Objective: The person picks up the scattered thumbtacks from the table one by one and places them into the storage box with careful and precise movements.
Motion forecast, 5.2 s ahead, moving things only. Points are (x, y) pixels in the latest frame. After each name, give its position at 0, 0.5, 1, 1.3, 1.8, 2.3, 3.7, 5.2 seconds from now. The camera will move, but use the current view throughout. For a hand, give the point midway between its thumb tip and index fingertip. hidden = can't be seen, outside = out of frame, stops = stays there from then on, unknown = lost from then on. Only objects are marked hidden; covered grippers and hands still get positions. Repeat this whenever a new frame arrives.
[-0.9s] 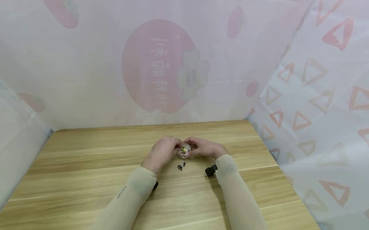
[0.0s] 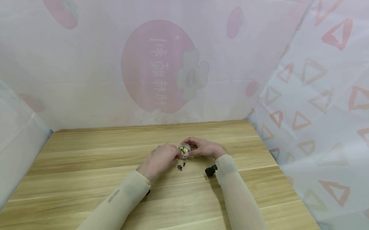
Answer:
left hand: (174, 160) (175, 166) (175, 167) (175, 164) (175, 154) (177, 151) (174, 166) (179, 151)

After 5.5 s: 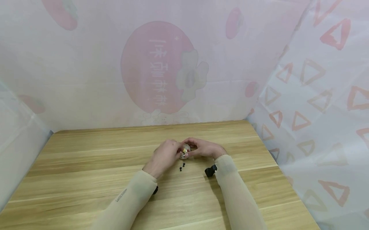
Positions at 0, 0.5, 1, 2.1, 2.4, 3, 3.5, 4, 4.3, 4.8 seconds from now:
black thumbtack: (184, 165) (184, 165) (184, 165) (184, 165) (184, 165) (184, 165) hidden hidden hidden (184, 153)
left hand: (177, 153) (176, 168) (174, 171) (177, 152) (177, 151) (177, 166) (176, 168) (174, 171) (173, 169) (175, 155)

